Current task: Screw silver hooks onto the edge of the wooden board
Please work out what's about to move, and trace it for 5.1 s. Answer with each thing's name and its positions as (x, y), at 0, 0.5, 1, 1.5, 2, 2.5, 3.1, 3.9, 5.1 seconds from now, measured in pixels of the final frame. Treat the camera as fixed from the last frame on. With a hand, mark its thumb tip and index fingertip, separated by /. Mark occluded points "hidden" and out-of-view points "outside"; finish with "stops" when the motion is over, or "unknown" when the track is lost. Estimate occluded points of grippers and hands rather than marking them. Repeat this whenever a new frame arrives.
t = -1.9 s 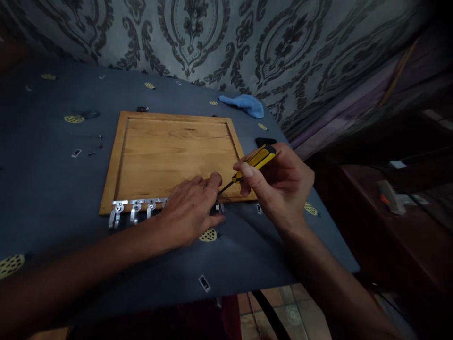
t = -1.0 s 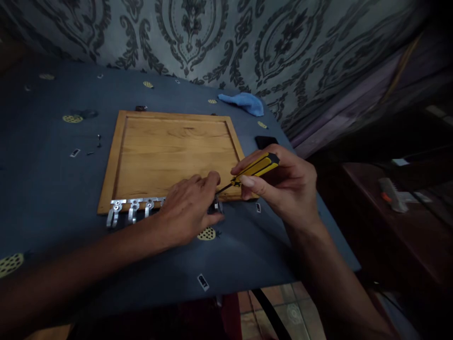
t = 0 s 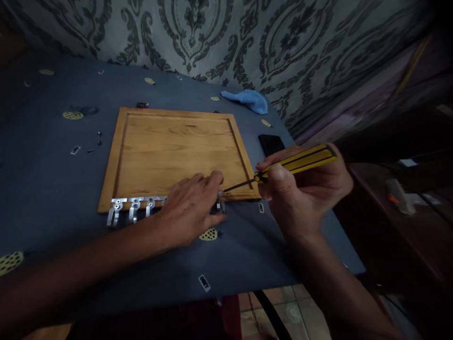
yellow and black screwdriver: (283, 167) (262, 170) (255, 172) (255, 173) (293, 167) (259, 171) stops
right hand: (263, 165)/(279, 169) (242, 169)/(257, 175) (246, 175)/(244, 170) (242, 182)/(242, 166) (272, 165)/(274, 165) (237, 174)/(253, 175) (239, 183)/(244, 176) (235, 182)/(241, 179) (233, 181)/(243, 181)

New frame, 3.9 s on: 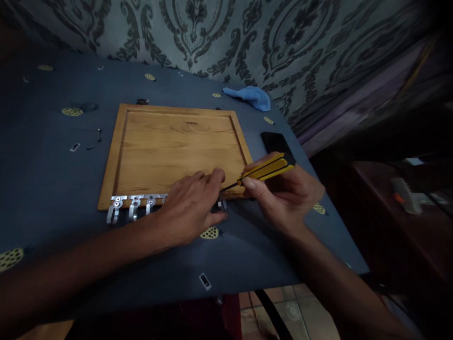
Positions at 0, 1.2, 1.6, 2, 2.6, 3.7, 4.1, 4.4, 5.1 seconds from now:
yellow and black screwdriver: (260, 171) (262, 170) (260, 176) (262, 176) (282, 175) (259, 168) (260, 171) stops
right hand: (237, 179)/(244, 177) (236, 178)/(246, 178) (242, 184)/(242, 188) (237, 187)/(244, 181) (254, 174)/(265, 184) (242, 176)/(241, 170) (237, 179)/(245, 185) (237, 175)/(245, 178) (238, 172)/(243, 173)

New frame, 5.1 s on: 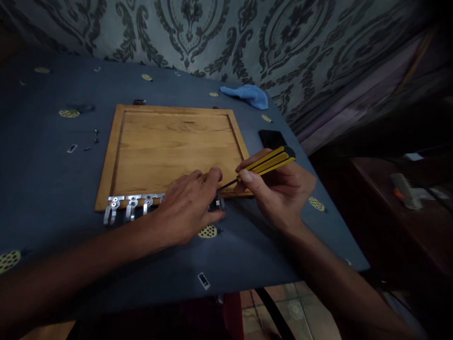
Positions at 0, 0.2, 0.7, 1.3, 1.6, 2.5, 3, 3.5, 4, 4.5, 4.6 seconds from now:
yellow and black screwdriver: (259, 167) (259, 168) (255, 167) (254, 168) (256, 170) (257, 167) (258, 166) (255, 167) (257, 169) (277, 161) (290, 159)
right hand: (234, 170)/(239, 171) (233, 172)/(238, 175) (229, 173)/(237, 175) (232, 176)/(241, 177) (229, 175)/(246, 179) (231, 173)/(243, 176) (244, 177)/(236, 164) (231, 178)/(238, 174) (235, 178)/(239, 173) (257, 167)/(256, 164) (269, 162)/(262, 160)

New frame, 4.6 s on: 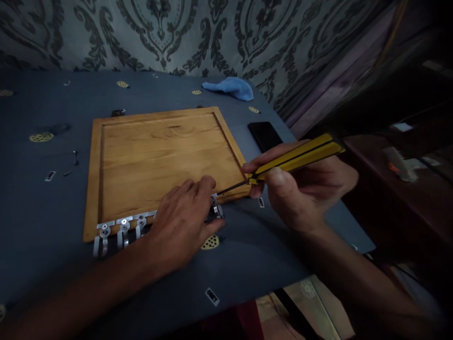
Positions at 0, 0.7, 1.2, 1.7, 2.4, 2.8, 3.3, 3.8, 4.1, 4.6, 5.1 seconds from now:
yellow and black screwdriver: (281, 164) (248, 176) (247, 174) (247, 173) (248, 180) (252, 182) (255, 174) (249, 174) (245, 172) (246, 174) (253, 173)
right hand: (259, 171)/(252, 167) (225, 188)/(227, 183) (229, 189)/(228, 186) (220, 188)/(232, 185) (223, 187)/(235, 187) (226, 193)/(240, 189) (226, 187)/(241, 185) (220, 189)/(235, 185) (224, 189)/(221, 173) (221, 191)/(226, 188) (228, 182)/(234, 182)

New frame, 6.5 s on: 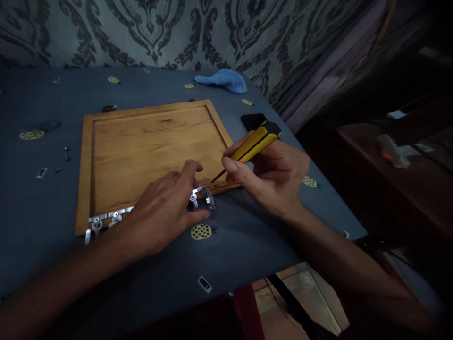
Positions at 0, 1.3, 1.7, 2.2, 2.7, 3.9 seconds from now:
yellow and black screwdriver: (248, 149) (236, 156) (235, 157) (232, 165) stops
left hand: (205, 210)/(204, 173) (207, 206)/(203, 182) (208, 207)/(205, 181) (209, 206)/(206, 181) (208, 207)/(203, 176) (207, 206)/(205, 180)
right hand: (212, 167)/(230, 170) (208, 170)/(218, 168) (206, 173)/(218, 172) (207, 179)/(214, 178) (216, 185)/(204, 177) (208, 187)/(219, 183)

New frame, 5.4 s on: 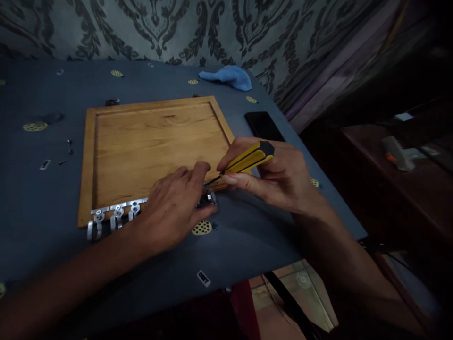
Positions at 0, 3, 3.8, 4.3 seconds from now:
yellow and black screwdriver: (242, 161) (195, 142) stops
left hand: (208, 203)/(207, 175) (53, 159)/(55, 167) (46, 155)/(49, 160) (192, 176)/(189, 182)
right hand: (219, 182)/(228, 182) (250, 114)/(246, 108) (221, 134)/(218, 132) (212, 150)/(202, 149)

